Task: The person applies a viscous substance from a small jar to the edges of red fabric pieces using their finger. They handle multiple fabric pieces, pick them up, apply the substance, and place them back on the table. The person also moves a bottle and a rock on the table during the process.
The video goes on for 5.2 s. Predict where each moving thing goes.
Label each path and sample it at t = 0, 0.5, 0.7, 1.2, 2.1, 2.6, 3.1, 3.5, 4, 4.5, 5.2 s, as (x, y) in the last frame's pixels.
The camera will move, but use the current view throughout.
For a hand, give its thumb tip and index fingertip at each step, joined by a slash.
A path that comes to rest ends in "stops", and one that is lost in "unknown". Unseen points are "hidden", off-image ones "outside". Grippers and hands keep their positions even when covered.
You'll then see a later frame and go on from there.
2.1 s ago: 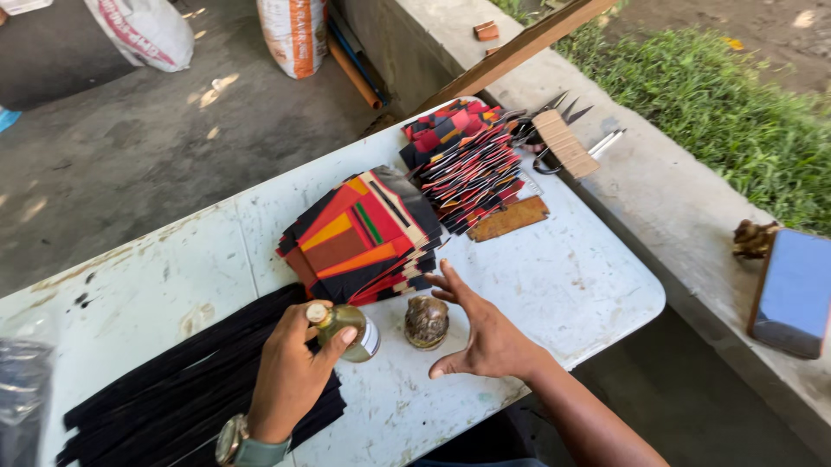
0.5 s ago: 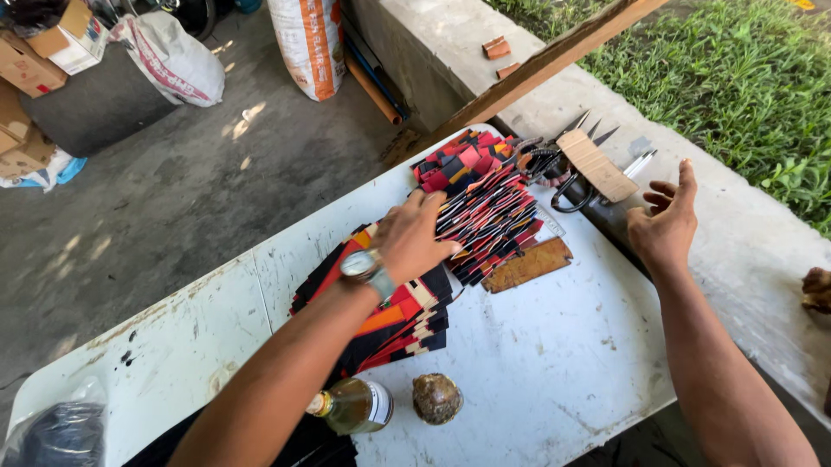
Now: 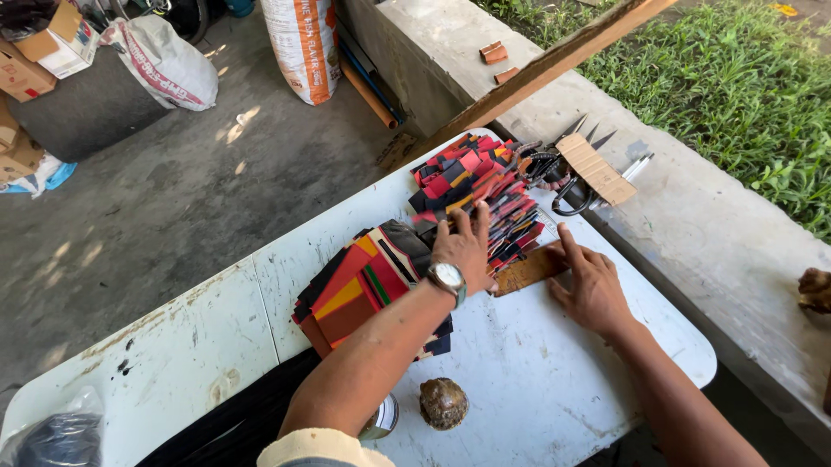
thick stack of patchwork strips: (500, 214) (494, 211) (492, 209) (484, 217) (522, 204) (597, 283) (613, 311) (585, 307) (611, 302) (612, 313) (703, 223)
flat rusty brown plate: (527, 270) (530, 276) (532, 245) stops
left hand: (492, 290)/(477, 201) (473, 257)/(464, 185) (473, 252)/(455, 187) (461, 270)/(475, 219) (480, 202)/(453, 170) (577, 304)/(569, 245) (578, 356)/(585, 253) (539, 252)/(532, 255) (569, 333)/(570, 249) (590, 358)/(587, 260) (688, 252)/(663, 160)
right hand: (552, 285)/(567, 222) (559, 273)/(596, 225) (508, 247)/(564, 220) (486, 211)/(557, 206) (538, 209)/(576, 177) (609, 292)/(596, 257) (610, 336)/(733, 284) (614, 342)/(685, 276) (613, 335)/(701, 261) (645, 328)/(704, 276) (811, 319)/outside

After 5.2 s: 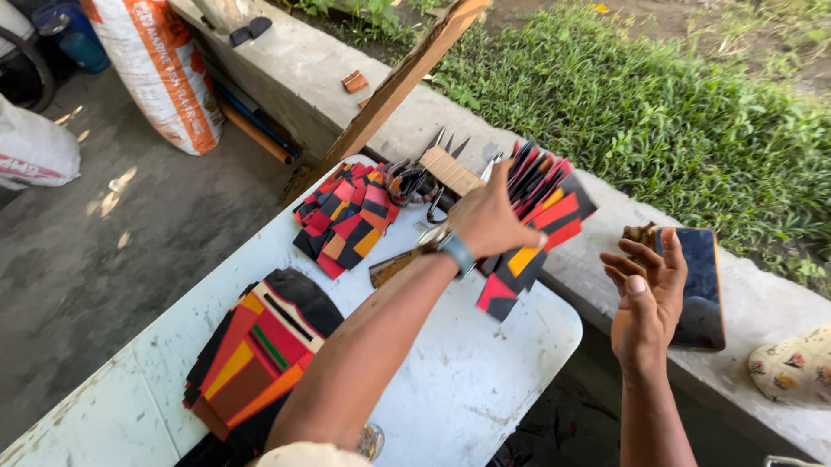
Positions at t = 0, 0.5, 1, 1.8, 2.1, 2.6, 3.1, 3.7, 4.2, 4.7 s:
thick stack of patchwork strips: (539, 214) (575, 206) (560, 210) stops
smaller stack of patchwork strips: (345, 217) (345, 217) (345, 217) (357, 215) (355, 217) (357, 223) (365, 220) (402, 219) (533, 361) (512, 358)
left hand: (538, 241)/(501, 162) (575, 226)/(528, 156) (345, 214)/(323, 191) (329, 183)/(303, 203) (329, 189)/(298, 200) (349, 214)/(312, 208) (370, 237)/(324, 210) (385, 263)/(362, 197) (485, 398)/(484, 329) (489, 401)/(461, 307)
right hand: (635, 280)/(669, 234) (577, 267)/(619, 224) (487, 278)/(524, 213) (396, 285)/(399, 224) (379, 284)/(384, 224) (379, 288)/(386, 231) (378, 290)/(386, 229) (518, 247)/(562, 211) (615, 365)/(628, 308) (553, 358)/(568, 297)

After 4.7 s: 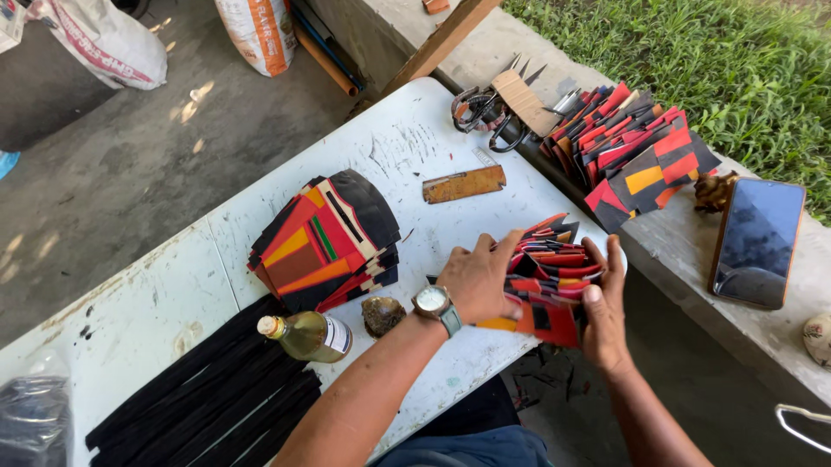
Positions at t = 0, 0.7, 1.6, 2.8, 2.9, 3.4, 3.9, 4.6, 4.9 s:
smaller stack of patchwork strips: (548, 282) (548, 283) (544, 264) (522, 95) (524, 87) (546, 102) (538, 91) stops
flat rusty brown plate: (464, 184) (464, 184) (464, 184) (464, 184) (464, 184) (464, 184) (464, 184) (474, 210) (496, 222)
left hand: (516, 319)/(507, 229) (517, 327)/(515, 264) (538, 308)/(504, 234) (515, 108)/(493, 74) (522, 96)/(499, 63) (540, 114)/(519, 39) (489, 108)/(483, 80) (190, 342)/(150, 322) (164, 414)/(126, 404)
right hand: (590, 285)/(620, 235) (565, 311)/(587, 212) (564, 276)/(573, 186) (552, 274)/(615, 218) (551, 280)/(605, 229) (562, 263)/(580, 231) (557, 271)/(593, 224) (491, 226)/(495, 172) (507, 249)/(519, 193)

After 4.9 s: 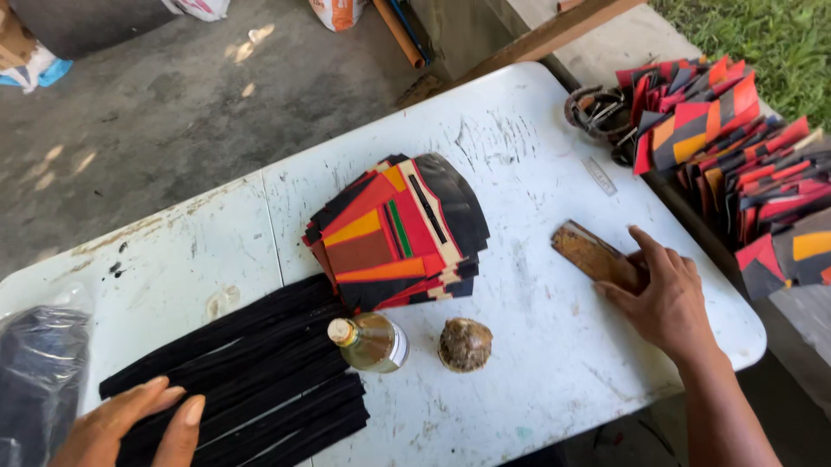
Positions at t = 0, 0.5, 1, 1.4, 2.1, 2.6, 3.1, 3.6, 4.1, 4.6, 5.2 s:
glass bottle of yellowish liquid: (373, 342) (373, 342) (373, 342) (373, 342) (613, 232) (675, 216) stops
small glass glue jar: (462, 362) (462, 362) (462, 362) (460, 362) (653, 388) (642, 378) (506, 422) (508, 432) outside stops
jar lid with rock-like brown lump: (465, 342) (465, 342) (465, 342) (466, 327) (648, 349) (619, 332) (548, 323) (705, 356) (687, 318) stops
flat rusty brown plate: (596, 256) (733, 200) (772, 207) (812, 214) stops
left hand: (197, 404)/(159, 385) (232, 391)/(205, 371) (303, 399)/(282, 383) (378, 383)/(308, 331) (624, 270)/(603, 205) (618, 221)/(593, 167) (555, 372)/(522, 312) (546, 365)/(527, 308) (553, 347)/(530, 273) (440, 282)/(440, 205) (429, 276)/(432, 202)
right hand: (602, 288)/(633, 228) (717, 233)/(803, 197) unknown

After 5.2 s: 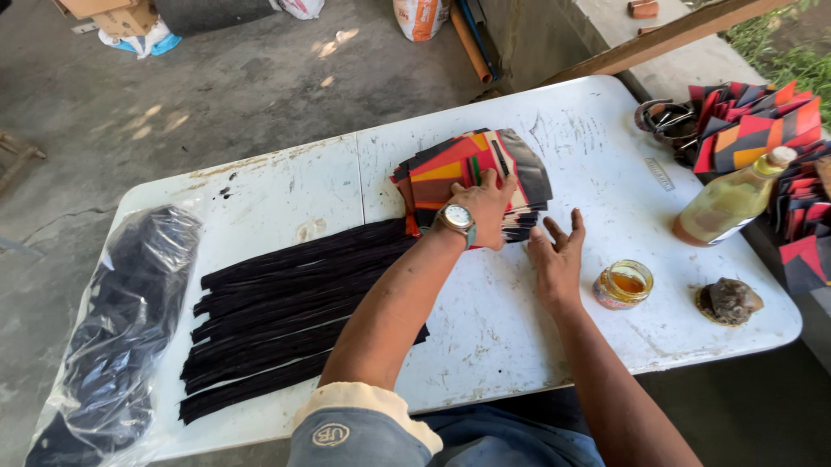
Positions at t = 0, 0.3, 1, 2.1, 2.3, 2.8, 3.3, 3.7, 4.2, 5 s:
patchwork panel with red back: (467, 175) (464, 174) (444, 115) (545, 303) (546, 323) (541, 319) (554, 323) (557, 320) (555, 321) (544, 323)
left hand: (493, 241)/(506, 177) (477, 251)/(499, 182) (403, 107)/(414, 93) (526, 313)/(494, 250) (520, 332)/(498, 275) (558, 354)/(563, 311) (566, 372)/(594, 331) (564, 371)/(608, 326) (564, 371)/(598, 323) (560, 360)/(570, 316)
right hand: (537, 230)/(577, 212) (512, 237)/(559, 205) (558, 348)/(600, 298) (686, 277)/(643, 255) (683, 274)/(640, 261) (719, 294)/(675, 229) (708, 312)/(661, 271) (718, 377)/(666, 333) (709, 393)/(683, 358) (665, 412)/(637, 324)

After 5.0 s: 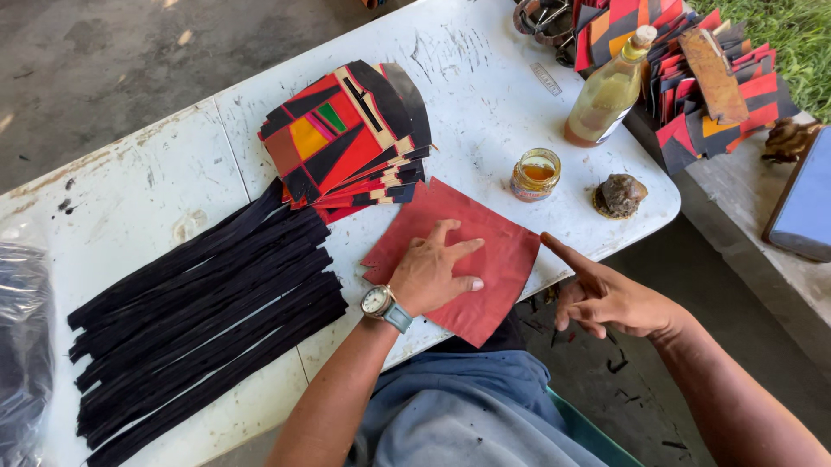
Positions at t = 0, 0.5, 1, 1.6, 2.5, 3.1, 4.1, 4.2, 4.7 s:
patchwork panel with red back: (452, 259) (454, 258) (464, 268) (411, 216) (384, 216) (387, 212) (352, 211) stops
left hand: (478, 289)/(480, 244) (479, 290)/(479, 242) (408, 280)/(376, 257) (426, 283)/(422, 266) (397, 293)/(390, 271) (404, 288)/(399, 278) (400, 273)/(393, 251) (402, 275)/(396, 254) (405, 270)/(395, 246)
right hand: (571, 314)/(541, 236) (563, 325)/(533, 258) (528, 315)/(565, 235) (515, 278)/(564, 173) (553, 304)/(535, 199) (536, 290)/(516, 182) (568, 194)/(541, 164) (566, 192)/(536, 167) (575, 191)/(537, 170)

